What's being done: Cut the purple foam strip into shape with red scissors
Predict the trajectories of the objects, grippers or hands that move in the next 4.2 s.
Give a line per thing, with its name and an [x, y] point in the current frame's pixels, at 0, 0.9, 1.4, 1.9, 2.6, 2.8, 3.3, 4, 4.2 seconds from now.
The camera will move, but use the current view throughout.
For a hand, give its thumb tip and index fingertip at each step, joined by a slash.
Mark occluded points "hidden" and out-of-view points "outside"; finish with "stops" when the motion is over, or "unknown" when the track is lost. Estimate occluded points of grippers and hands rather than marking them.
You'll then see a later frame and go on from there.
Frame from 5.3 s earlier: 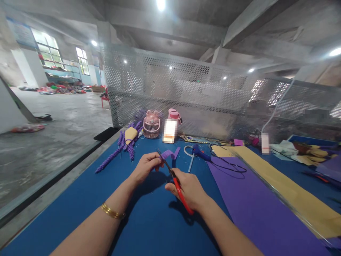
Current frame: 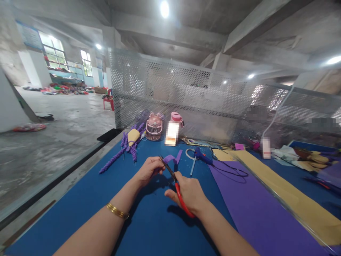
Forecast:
right hand: [163, 192]/[174, 180] [164, 185]/[174, 181] [167, 182]/[172, 184] [177, 177]/[171, 188] [176, 177]/[170, 187] [175, 178]/[171, 187] [173, 178]/[171, 188] [173, 177]/[170, 185] [172, 177]/[170, 185]

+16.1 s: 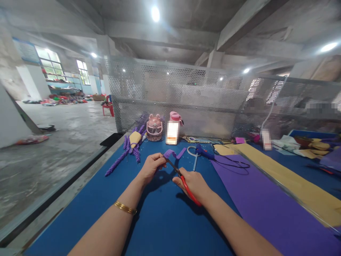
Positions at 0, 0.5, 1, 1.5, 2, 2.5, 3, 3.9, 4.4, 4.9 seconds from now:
right hand: [173, 177]/[179, 177] [173, 177]/[180, 177] [173, 177]/[179, 176] [173, 178]/[180, 176] [173, 177]/[180, 176] [173, 177]/[180, 177] [174, 176]/[179, 181] [172, 180]/[178, 183] [172, 177]/[178, 178] [169, 183]/[179, 176]

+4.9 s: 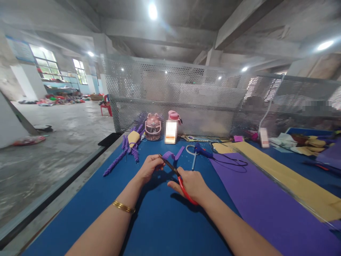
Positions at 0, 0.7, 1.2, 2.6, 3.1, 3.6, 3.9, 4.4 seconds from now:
right hand: [168, 182]/[177, 175] [170, 179]/[178, 176] [170, 178]/[177, 177] [178, 173]/[174, 183] [178, 172]/[176, 181] [173, 177]/[177, 183] stops

